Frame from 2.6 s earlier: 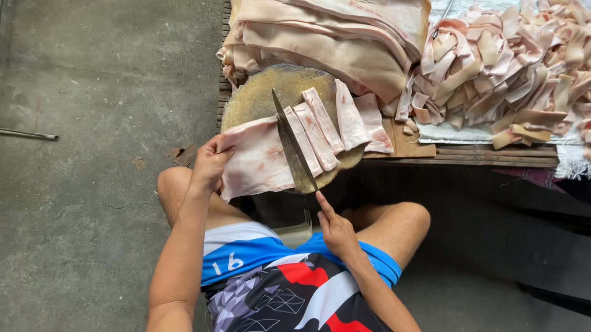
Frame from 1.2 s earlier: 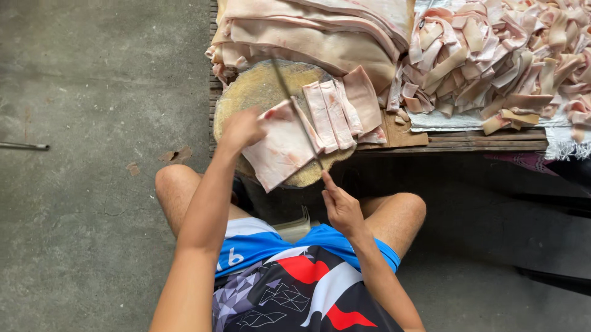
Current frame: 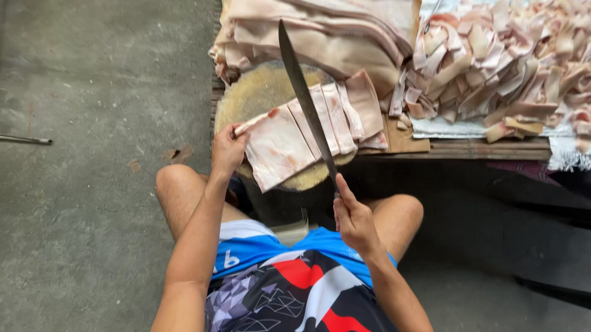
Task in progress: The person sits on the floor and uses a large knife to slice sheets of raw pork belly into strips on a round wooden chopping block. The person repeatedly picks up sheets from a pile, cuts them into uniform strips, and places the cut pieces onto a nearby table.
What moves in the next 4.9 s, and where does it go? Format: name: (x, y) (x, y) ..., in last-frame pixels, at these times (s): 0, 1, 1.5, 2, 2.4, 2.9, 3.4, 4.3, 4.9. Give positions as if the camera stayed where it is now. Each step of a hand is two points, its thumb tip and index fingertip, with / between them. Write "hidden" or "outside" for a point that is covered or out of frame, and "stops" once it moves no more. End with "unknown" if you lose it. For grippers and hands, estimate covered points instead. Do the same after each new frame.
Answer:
large knife: (314, 120) (294, 145) (327, 137) (312, 132) (298, 136) (344, 109) (311, 110) (288, 124) (370, 145)
pork belly sheet: (277, 148) (274, 153) (257, 153) (266, 158) (270, 159) (277, 155) (272, 153) (273, 153) hidden
bunch of pork strips: (331, 118) (331, 118) (331, 118) (331, 118) (331, 118) (331, 118) (331, 118) (331, 118) (384, 100)
left hand: (247, 133)/(246, 127) (245, 134)/(246, 129) (232, 162)/(228, 157) (246, 166)/(249, 165) (246, 175)/(249, 174) (262, 168)/(264, 167) (264, 165)/(266, 164) (240, 170)/(242, 172) (292, 141)/(289, 126)
right hand: (335, 201)/(339, 174) (319, 203)/(319, 184) (337, 195)/(342, 185) (327, 207)/(331, 192) (315, 217)/(314, 199) (349, 215)/(358, 192) (332, 200)/(337, 172) (313, 218)/(320, 199) (360, 200)/(358, 198)

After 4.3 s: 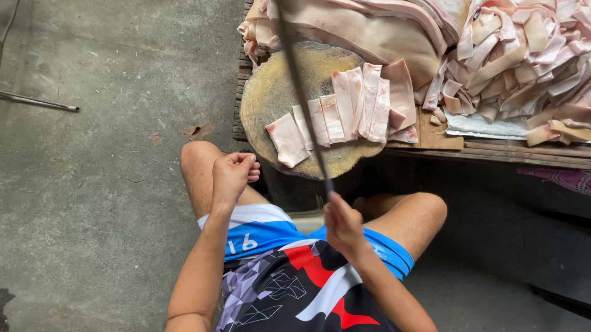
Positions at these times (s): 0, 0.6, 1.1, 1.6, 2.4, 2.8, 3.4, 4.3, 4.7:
large knife: (306, 111) (388, 139) (462, 139) (419, 139) (441, 141) (462, 145) (359, 145) (341, 133) (349, 141)
pork belly sheet: (401, 100) (401, 100) (401, 100) (401, 100) (401, 100) (401, 100) (401, 100) (381, 117) (399, 109)
bunch of pork strips: (351, 109) (407, 94) (485, 65) (414, 74) outside hidden hidden hidden hidden
single pork strip: hidden hidden hidden hidden (387, 96) (387, 96) (483, 28) (493, 91) hidden
left hand: (253, 156)/(255, 158) (308, 129)/(306, 113) (366, 144)/(393, 129) (321, 123)/(334, 117) (395, 63)/(381, 42) (435, 99)/(433, 75) (446, 74)/(438, 54) (402, 129)/(408, 115) (381, 112)/(374, 105)
right hand: (324, 210)/(333, 191) (374, 195)/(371, 193) (419, 195)/(416, 192) (389, 188)/(387, 186) (401, 195)/(399, 192) (416, 195)/(413, 193) (356, 195)/(356, 192) (349, 186)/(349, 186) (354, 183)/(351, 182)

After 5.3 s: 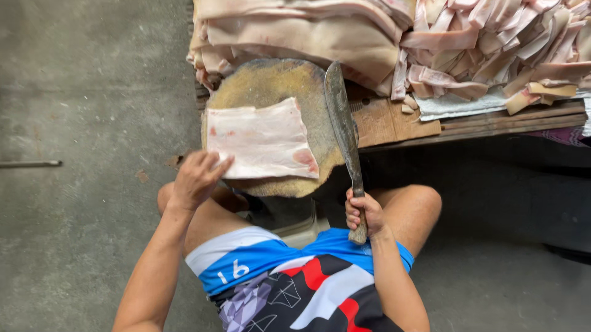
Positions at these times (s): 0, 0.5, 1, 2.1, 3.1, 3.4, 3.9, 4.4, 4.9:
large knife: (349, 148) (344, 145) (348, 145) (349, 148) (300, 161) (293, 167) (293, 184) (293, 194) (283, 178)
pork belly sheet: (260, 141) (236, 129) (243, 123) (250, 125) (253, 118) (247, 116) (248, 117) (249, 116) (251, 112)
left hand: (215, 165)/(232, 155) (256, 169)/(255, 153) (274, 158)/(269, 156) (270, 164)/(268, 163) (283, 153)/(284, 153) (278, 155)/(279, 159) (261, 169)/(262, 170) (257, 173)/(259, 173) (250, 180)/(251, 179)
right hand: (353, 198)/(350, 196) (348, 199)/(345, 197) (349, 199)/(347, 196) (348, 202)/(348, 199) (321, 225)/(325, 197) (312, 222)/(312, 197) (329, 233)/(322, 211) (337, 242)/(328, 220) (322, 223)/(313, 202)

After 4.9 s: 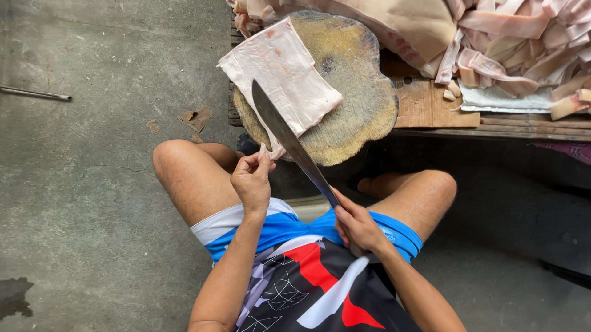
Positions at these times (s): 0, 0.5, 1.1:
large knife: (300, 157) (281, 156) (372, 144)
pork belly sheet: (280, 79) (283, 86) (279, 99)
left hand: (266, 153)/(266, 153) (261, 152)/(260, 149) (267, 61)/(249, 55)
right hand: (336, 209)/(328, 187) (325, 205)/(315, 184) (381, 189)/(370, 173)

